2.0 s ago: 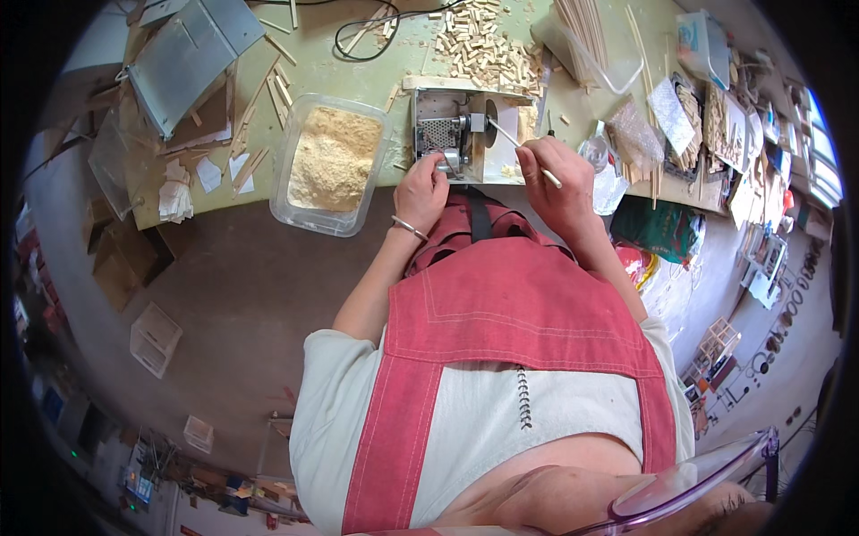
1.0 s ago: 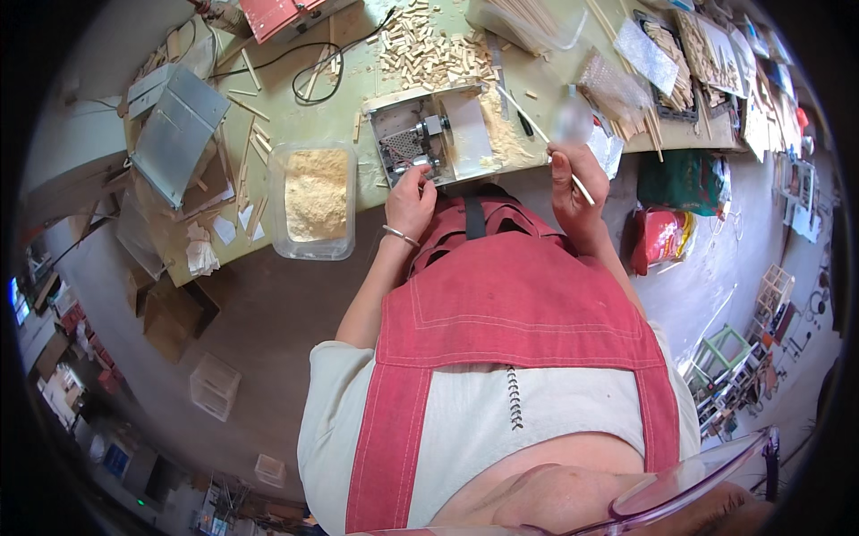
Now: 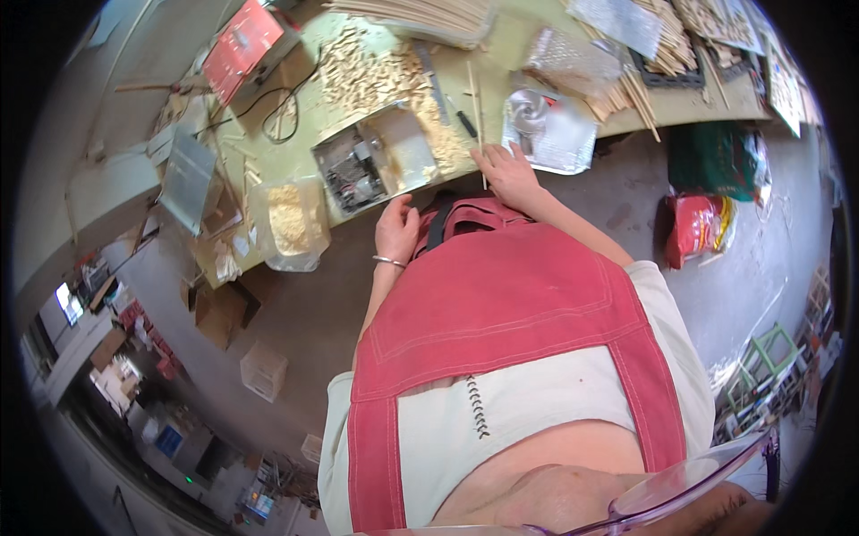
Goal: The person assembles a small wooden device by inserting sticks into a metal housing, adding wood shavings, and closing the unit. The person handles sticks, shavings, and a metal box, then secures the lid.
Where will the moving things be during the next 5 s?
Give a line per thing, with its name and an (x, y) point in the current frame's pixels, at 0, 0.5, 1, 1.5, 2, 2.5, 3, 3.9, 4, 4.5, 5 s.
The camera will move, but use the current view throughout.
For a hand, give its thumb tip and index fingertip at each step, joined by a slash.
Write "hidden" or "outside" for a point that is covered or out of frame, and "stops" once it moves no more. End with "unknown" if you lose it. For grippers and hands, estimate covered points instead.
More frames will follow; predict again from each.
long thin wooden stick: (476, 125) (494, 124) stops
clear bag of round metal blades: (529, 113) (529, 113) (524, 111) (503, 108) (584, 53) stops
small dark wrench: hidden hidden hidden hidden hidden hidden hidden (587, 96) (592, 103) (552, 144) (553, 148)
left hand: (413, 209)/(409, 199) (421, 212)/(415, 199) (421, 216)/(415, 205) (422, 217)/(416, 205) (424, 216)/(419, 204) (426, 213)/(420, 203) (431, 211)/(426, 200) (401, 212)/(400, 204) (391, 209)/(390, 202) (376, 172)/(378, 160) (380, 174)/(385, 169)
right hand: (493, 175)/(480, 150) (525, 136)/(538, 121) (513, 126)/(531, 89) (517, 100)/(513, 91) (582, 80)/(584, 74) (555, 102)/(558, 95) (569, 106)/(570, 102) (589, 108)/(593, 108) (589, 118)/(594, 117) (554, 160)/(556, 160) (553, 166)/(556, 166)

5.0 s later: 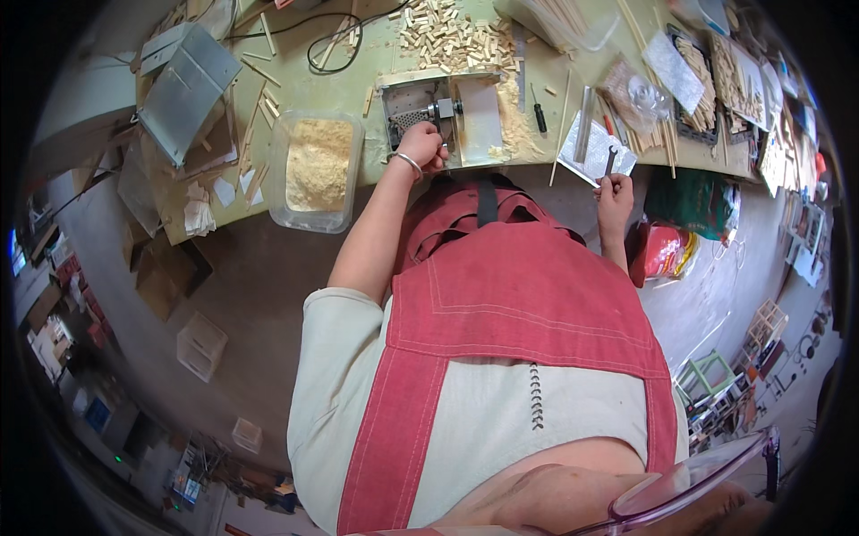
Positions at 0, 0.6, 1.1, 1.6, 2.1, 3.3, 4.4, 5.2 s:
metal housing with motor and disc: (442, 119) (442, 119) (441, 122) (441, 121) (441, 121) (442, 122) (480, 114) (531, 116)
small dark wrench: (609, 163) (607, 160) (599, 153) (570, 158) (552, 176) hidden hidden hidden
left hand: (438, 141)/(443, 137) (444, 136)/(442, 128) (449, 161)/(438, 141) (405, 179)/(409, 185) unknown
right hand: (605, 179)/(607, 179) (602, 174)/(604, 175) (596, 169)/(598, 169) (582, 168)/(581, 170) (552, 168)/(551, 168) (442, 184)/(451, 175) (467, 158)/(502, 140) (552, 152)/(573, 147)

